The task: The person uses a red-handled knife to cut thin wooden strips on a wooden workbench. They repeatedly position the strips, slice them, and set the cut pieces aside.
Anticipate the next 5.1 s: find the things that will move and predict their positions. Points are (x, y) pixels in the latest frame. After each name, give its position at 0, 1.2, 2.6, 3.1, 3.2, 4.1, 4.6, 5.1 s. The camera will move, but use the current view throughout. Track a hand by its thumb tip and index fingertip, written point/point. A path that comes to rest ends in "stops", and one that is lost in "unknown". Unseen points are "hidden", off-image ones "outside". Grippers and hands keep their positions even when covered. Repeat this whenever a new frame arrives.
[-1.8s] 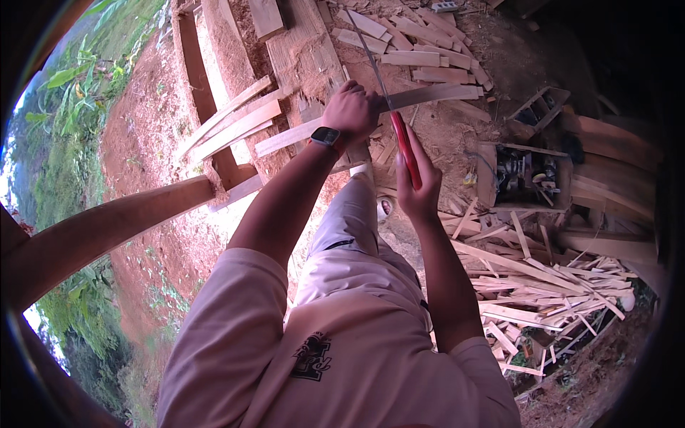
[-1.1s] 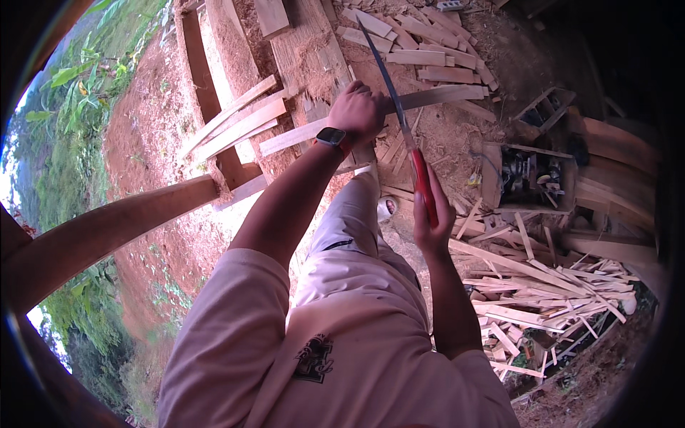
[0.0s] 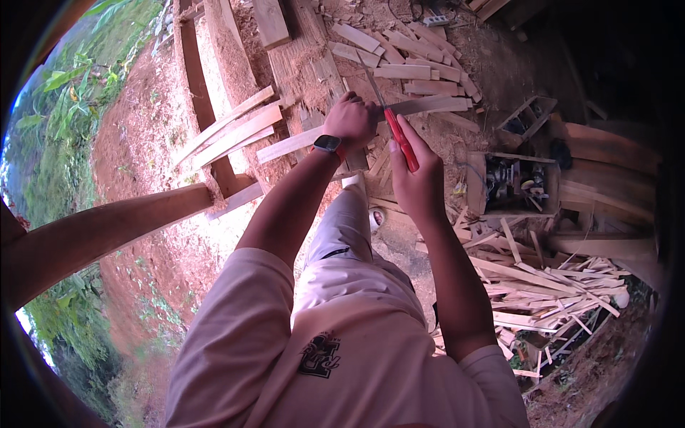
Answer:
red-handled hand saw: (389, 113) (389, 119) (419, 171) (398, 136) (413, 176) (407, 181) (416, 196) (387, 107)
right hand: (398, 149)/(404, 123) (400, 156)/(406, 127) (438, 219)/(442, 184) (410, 182)/(417, 152) (427, 230)/(437, 195) (417, 231)/(426, 198) (426, 250)/(433, 218) (399, 152)/(407, 122)

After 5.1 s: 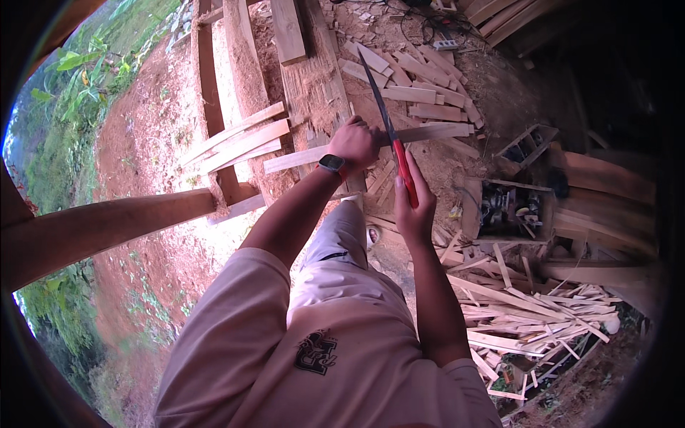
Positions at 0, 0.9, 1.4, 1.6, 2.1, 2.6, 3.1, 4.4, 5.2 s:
red-handled hand saw: (394, 137) (417, 217) (407, 189) (407, 189) (413, 207) (411, 203) (395, 159) (429, 208) (486, 278)
pale wooden slat: (412, 134) (413, 133) (415, 133) (413, 133) (413, 133) (412, 133) (387, 123) (367, 114) (428, 230)
left hand: (376, 142)/(375, 142) (376, 140)/(376, 137) (377, 139)/(377, 137) (374, 141)/(375, 137) (374, 139)/(374, 137) (377, 140)/(378, 138) (366, 130)/(363, 133) (363, 120)/(357, 121) (446, 259)/(445, 257)
right hand: (400, 181)/(411, 153) (432, 270)/(434, 241) (419, 243)/(422, 217) (422, 238)/(425, 211) (427, 257)/(430, 229) (425, 257)/(426, 230) (393, 196)/(404, 174) (415, 254)/(434, 225) (438, 290)/(474, 276)

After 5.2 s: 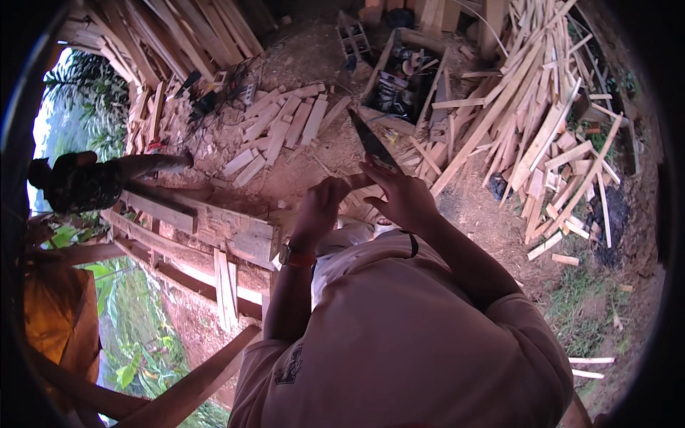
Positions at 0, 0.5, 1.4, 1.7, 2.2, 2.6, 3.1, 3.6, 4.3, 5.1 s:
red-handled hand saw: (377, 150) (368, 159) (407, 182) (415, 178) (402, 177) (400, 171) (423, 183) (449, 185) (452, 182) (452, 214)
pale wooden slat: (355, 182) (347, 192) (368, 230) (376, 207) (411, 197) (400, 164) (309, 124) stops
left hand: (338, 188)/(340, 188) (351, 193)/(350, 207) (372, 221)/(362, 226) (368, 210)/(359, 216) (355, 193)/(351, 210) (364, 216)/(354, 216) (325, 238)/(316, 225) (250, 264)/(242, 256) (237, 254)/(224, 249) (322, 259)/(318, 252)
right hand: (371, 203)/(365, 164) (366, 196)/(370, 189) (386, 223)/(387, 223) (399, 208)/(400, 201) (406, 185)/(406, 177) (403, 160)/(406, 153) (428, 171)/(428, 167) (447, 189)/(447, 184) (463, 188)/(463, 183) (454, 206)/(452, 204)

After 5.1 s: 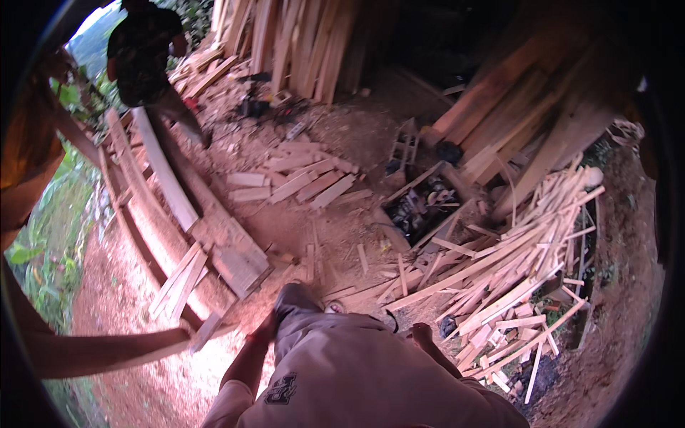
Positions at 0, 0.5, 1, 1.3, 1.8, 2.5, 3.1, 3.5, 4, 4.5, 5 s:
red-handled hand saw: (405, 334) (406, 297) (410, 278) (408, 276) (407, 265) (404, 266) stops
long thin wooden strip: (180, 280) (180, 280) (180, 280) (180, 280) (176, 269) (181, 266) stops
left hand: (282, 311)/(280, 302) (273, 327)/(261, 340) (201, 285)/(192, 269) (202, 286)/(198, 269) (198, 289)/(198, 282) (194, 297)/(197, 286) (192, 289)/(192, 274) (206, 292)/(199, 283) (201, 299)/(200, 288) (209, 285)/(202, 271) (203, 284)/(204, 280)
right hand: (410, 329)/(409, 327) (412, 305)/(412, 306) (411, 276)/(412, 277) (418, 274)/(419, 277) (417, 274)/(417, 277) (407, 271)/(407, 269) (407, 272)/(409, 269) (408, 275)/(408, 272) (403, 272)/(403, 270) (400, 271)/(400, 269) (414, 282)/(417, 281)

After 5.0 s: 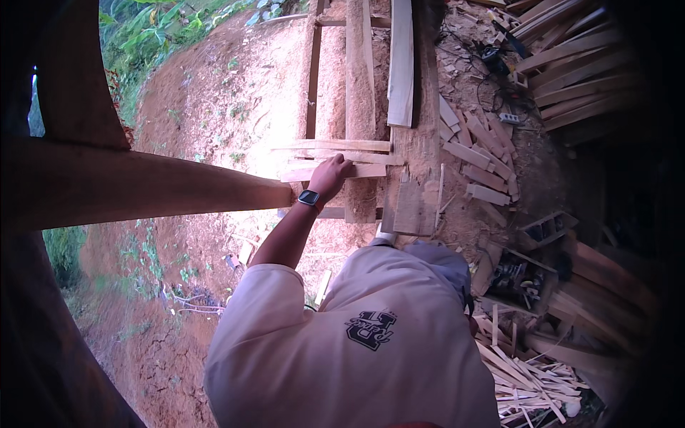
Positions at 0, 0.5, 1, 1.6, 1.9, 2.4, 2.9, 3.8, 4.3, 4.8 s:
red-handled hand saw: (469, 308) (467, 311) (465, 321) (516, 236) (524, 238) (537, 253) (536, 256) (541, 254) (532, 263) (521, 247)
short wide wooden slat: (338, 171) (338, 157) (338, 155) (495, 240) (510, 277) (519, 274) (516, 255) (519, 266) (527, 260) (524, 260)
long thin wooden strip: (353, 156) (355, 154) (354, 155) (523, 247) (536, 289) (559, 296) (535, 280) (521, 278) (523, 274) (530, 274)
left hand: (345, 171)/(348, 169) (343, 155)/(348, 155) (343, 159)/(346, 152) (496, 238)/(500, 224) (506, 281)/(526, 264) (482, 274)/(497, 258) (485, 259)/(496, 245) (500, 273)/(496, 274) (496, 280)/(503, 277) (491, 270)/(487, 279)
right hand: (459, 314)/(460, 314) (464, 315)/(466, 313) (474, 318)/(472, 315) (515, 269)/(520, 258) (532, 288)/(528, 277) (543, 289)/(536, 288) (558, 280)/(547, 281) (570, 280)/(562, 267) (559, 280)/(551, 267) (545, 268)/(541, 263)

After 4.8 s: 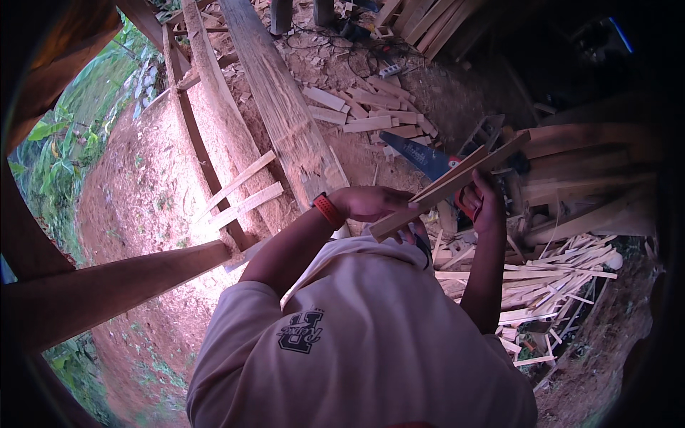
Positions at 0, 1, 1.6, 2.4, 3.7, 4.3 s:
red-handled hand saw: (441, 169) (449, 167) (449, 167) (451, 173) (470, 182) (450, 185)
short wide wooden slat: (445, 178) (443, 172) (442, 173) (434, 177) (429, 180) (430, 182)
long thin wooden strip: (452, 186) (452, 175) (451, 176) (444, 176) (457, 170) (452, 175)
left hand: (418, 207)/(426, 217) (414, 207)/(425, 213) (412, 209)/(425, 214) (406, 208)/(419, 215) (381, 217)/(381, 197) (400, 209)/(394, 204)
right hand: (477, 172)/(471, 170) (482, 150)/(476, 155) (479, 151)/(475, 160) (474, 154)/(470, 163) (495, 158)/(471, 163) (470, 157)/(464, 167)

